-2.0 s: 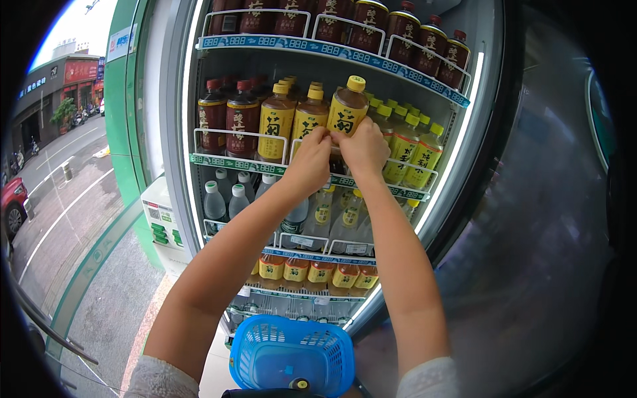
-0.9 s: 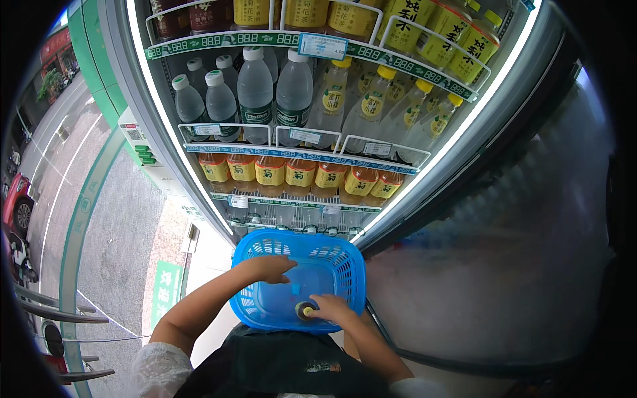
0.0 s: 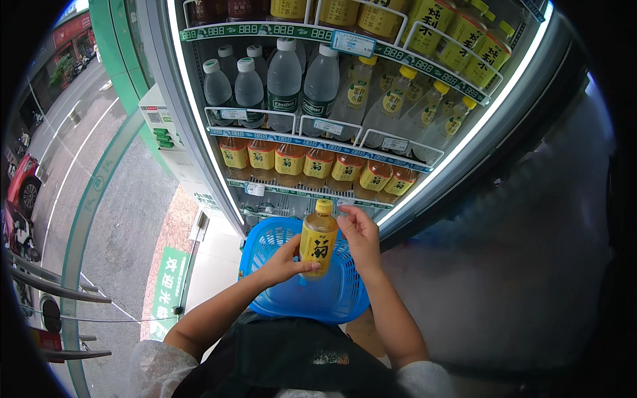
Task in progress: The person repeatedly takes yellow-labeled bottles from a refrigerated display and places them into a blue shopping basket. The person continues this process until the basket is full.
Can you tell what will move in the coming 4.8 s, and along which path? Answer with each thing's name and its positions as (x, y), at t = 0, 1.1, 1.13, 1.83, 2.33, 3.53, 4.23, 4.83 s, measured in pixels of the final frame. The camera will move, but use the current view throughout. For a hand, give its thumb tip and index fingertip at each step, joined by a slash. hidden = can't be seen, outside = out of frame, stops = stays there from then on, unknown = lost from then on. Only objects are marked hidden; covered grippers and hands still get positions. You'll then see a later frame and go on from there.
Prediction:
yellow-labeled amber tea bottle: (317, 242) outside outside outside outside stops
blue plastic shopping basket: (304, 273) (304, 273) (304, 273) (304, 273) (304, 273) (317, 276) (341, 273) (338, 276)
left hand: (320, 266)/(316, 238) outside outside outside outside (325, 10)/outside (316, 11)/outside (315, 11)/outside
right hand: (336, 220)/(335, 210) outside outside outside outside (362, 307)/(367, 302) (390, 302)/(386, 294) (387, 304)/(383, 296)

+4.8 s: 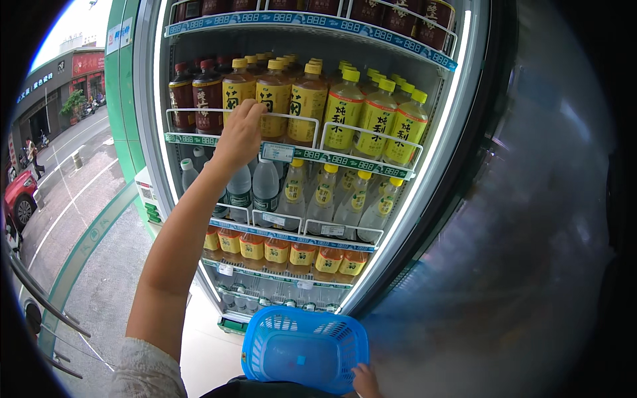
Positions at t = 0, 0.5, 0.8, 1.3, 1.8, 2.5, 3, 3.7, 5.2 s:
blue plastic shopping basket: (306, 351) (306, 350) (307, 350) (306, 350) (306, 350) (306, 350) (306, 350) (302, 346) (295, 343)
yellow-capped pale pear drink bottle: (342, 110) (342, 110) (342, 110) (342, 110) (346, 112) (331, 236) (288, 357) (282, 360) (279, 357)
left hand: (256, 125)/(263, 110) (256, 126)/(265, 111) (255, 128)/(264, 111) (259, 122)/(267, 106) (340, 117)/(339, 90) (325, 262)/(326, 212) (289, 368)/(287, 347) (246, 347)/(252, 321) (266, 354)/(273, 344)
right hand: (356, 375)/(352, 368) (346, 373)/(348, 366) (328, 381)/(328, 374) (344, 299)/(341, 289) (347, 78)/(354, 76) (328, 237)/(341, 214) (288, 358)/(289, 349) (281, 364)/(278, 355) (277, 363)/(278, 350)

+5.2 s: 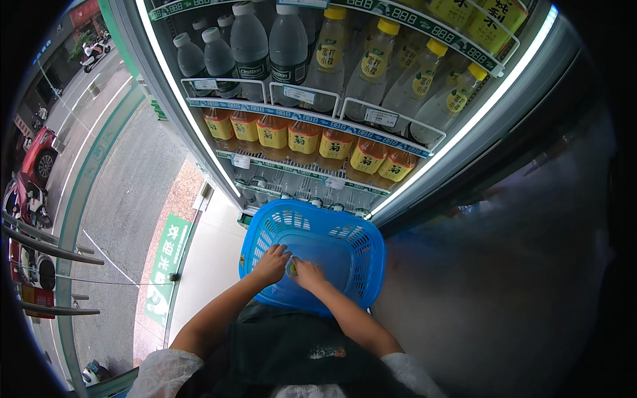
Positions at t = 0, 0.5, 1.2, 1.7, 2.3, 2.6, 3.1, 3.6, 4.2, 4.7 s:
yellow-capped pale pear drink bottle: (294, 269) (296, 274) (296, 274) (296, 274) (301, 277) (299, 276) (297, 281) stops
yellow-capped pale pear drink bottle: outside outside hidden (341, 253) (319, 279) stops
yellow-capped pale pear drink bottle: outside outside outside outside outside outside outside outside (425, 33) (305, 242)
left hand: (281, 263)/(290, 251) (431, 22)/outside unknown
right hand: (292, 274)/(294, 258) outside unknown

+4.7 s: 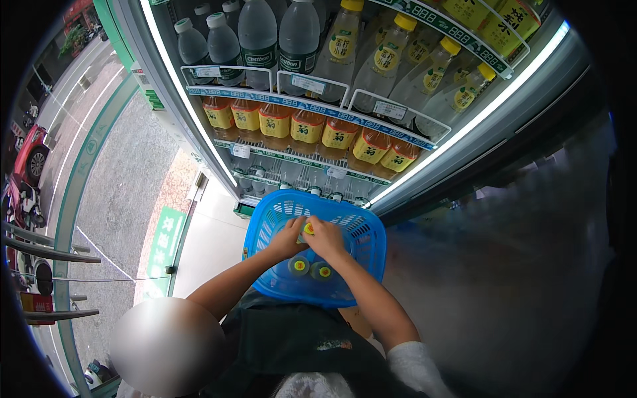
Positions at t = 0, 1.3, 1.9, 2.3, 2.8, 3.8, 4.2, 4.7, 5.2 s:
yellow-capped pale pear drink bottle: (308, 233) (303, 257) stops
yellow-capped pale pear drink bottle: outside outside outside hidden (394, 166) (319, 259) (322, 262) stops
left hand: (310, 246)/(306, 216) (348, 201)/(358, 160) (475, 3)/outside unknown
right hand: (302, 233)/(309, 223) (377, 163)/(380, 162) outside unknown

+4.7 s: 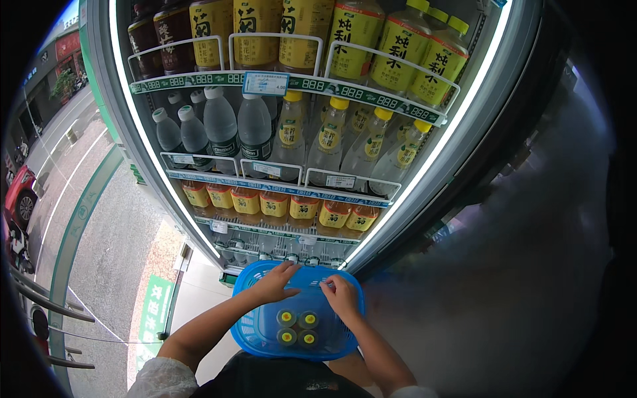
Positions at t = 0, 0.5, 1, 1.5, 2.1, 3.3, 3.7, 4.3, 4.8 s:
yellow-capped pale pear drink bottle: (354, 38) (354, 38) (357, 11) (364, 124) (279, 289) (274, 305) stops
yellow-capped pale pear drink bottle: hidden hidden hidden (349, 35) (349, 35) (349, 35) (349, 35) (353, 33) (396, 131)
left hand: (298, 292)/(300, 265) (353, 59)/(341, 7) (355, 30)/outside (356, 178)/(345, 86) (277, 303)/(272, 279) (315, 198)/(324, 157) (360, 26)/outside (372, 34)/outside (394, 142)/(389, 53)
right hand: (322, 283)/(328, 281) outside outside (353, 113)/(384, 85) (276, 291)/(281, 281) (332, 198)/(335, 184) (394, 1)/outside outside (378, 107)/(382, 78)

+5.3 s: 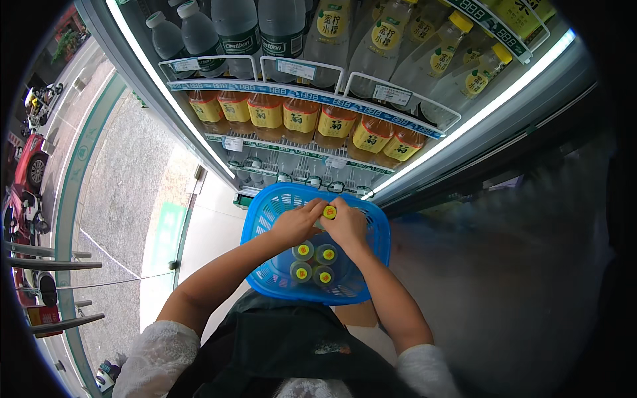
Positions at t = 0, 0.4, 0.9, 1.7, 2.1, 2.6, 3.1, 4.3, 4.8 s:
yellow-capped pale pear drink bottle: (291, 237) (291, 237) (291, 237) (291, 237) (291, 237) (291, 237) hidden (290, 229) (299, 218)
yellow-capped pale pear drink bottle: (325, 218) (313, 234) (311, 231) (314, 233) (314, 233) (314, 233) (314, 233) (314, 233) hidden
yellow-capped pale pear drink bottle: outside outside outside outside hidden (560, 38) (364, 208) (338, 232) (338, 232)
left hand: (320, 234)/(325, 205) (303, 245)/(311, 223) (302, 234)/(311, 216) unknown
right hand: (321, 216)/(331, 206) (309, 232)/(316, 226) (312, 235)/(315, 217) unknown

